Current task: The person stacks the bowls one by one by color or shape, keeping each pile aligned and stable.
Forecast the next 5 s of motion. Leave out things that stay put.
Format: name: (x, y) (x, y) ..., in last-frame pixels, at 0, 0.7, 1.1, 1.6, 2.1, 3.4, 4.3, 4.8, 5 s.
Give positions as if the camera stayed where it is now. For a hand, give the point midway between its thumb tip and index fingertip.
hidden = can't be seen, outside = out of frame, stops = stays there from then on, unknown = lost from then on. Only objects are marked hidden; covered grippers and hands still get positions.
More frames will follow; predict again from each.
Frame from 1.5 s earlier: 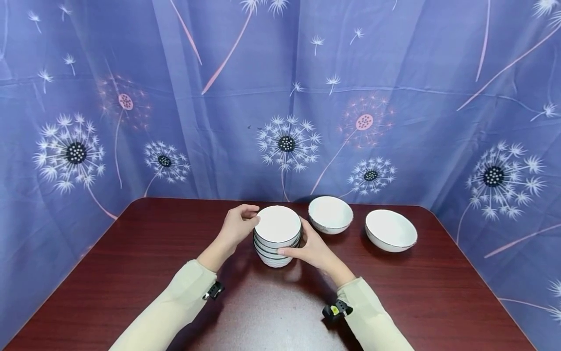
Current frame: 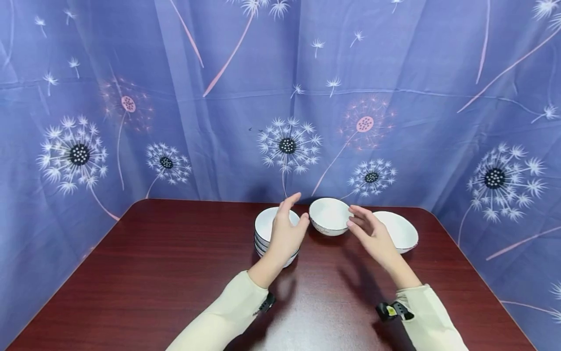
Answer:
white bowl with dark rim: (330, 216) (330, 216) (330, 216) (330, 216) (330, 216) (332, 216) (339, 221) (340, 231) (340, 235)
left hand: (306, 204) (327, 215) (322, 225) (317, 220) (316, 219) (317, 221) (323, 226) (322, 235) (322, 239)
right hand: (352, 215) (391, 215) (408, 216) (420, 222) (417, 231) stops

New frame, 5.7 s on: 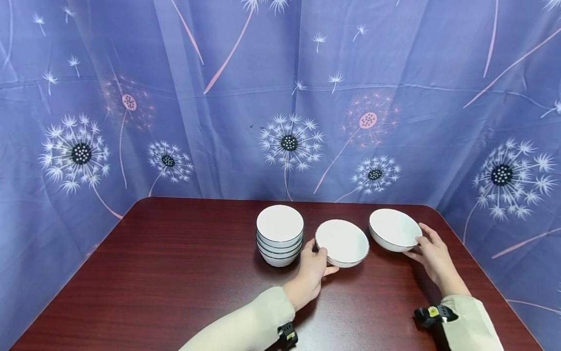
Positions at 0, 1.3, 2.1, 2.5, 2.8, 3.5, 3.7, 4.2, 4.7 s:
white bowl with dark rim: (395, 230) (396, 230) (396, 230) (394, 229) (395, 226) (387, 219) (384, 218) (372, 218) (362, 221)
left hand: (323, 246) (329, 237) (334, 241) stops
right hand: (422, 231) (422, 230) (422, 230) (419, 229) (419, 225) (412, 218) (410, 217) (397, 215) (387, 217)

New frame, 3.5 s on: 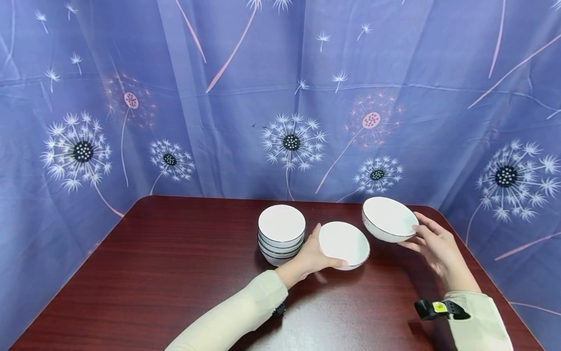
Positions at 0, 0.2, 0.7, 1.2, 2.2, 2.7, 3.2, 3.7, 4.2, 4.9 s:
white bowl with dark rim: (343, 245) (343, 245) (343, 246) (342, 247) (343, 255) stops
white bowl with dark rim: (390, 219) (387, 218) (375, 218) (365, 221) (348, 232) (344, 235) (343, 237) stops
right hand: (415, 219) (413, 218) (400, 216) (390, 218) (372, 224) (369, 225) (367, 227) (370, 231) (370, 230) (358, 238)

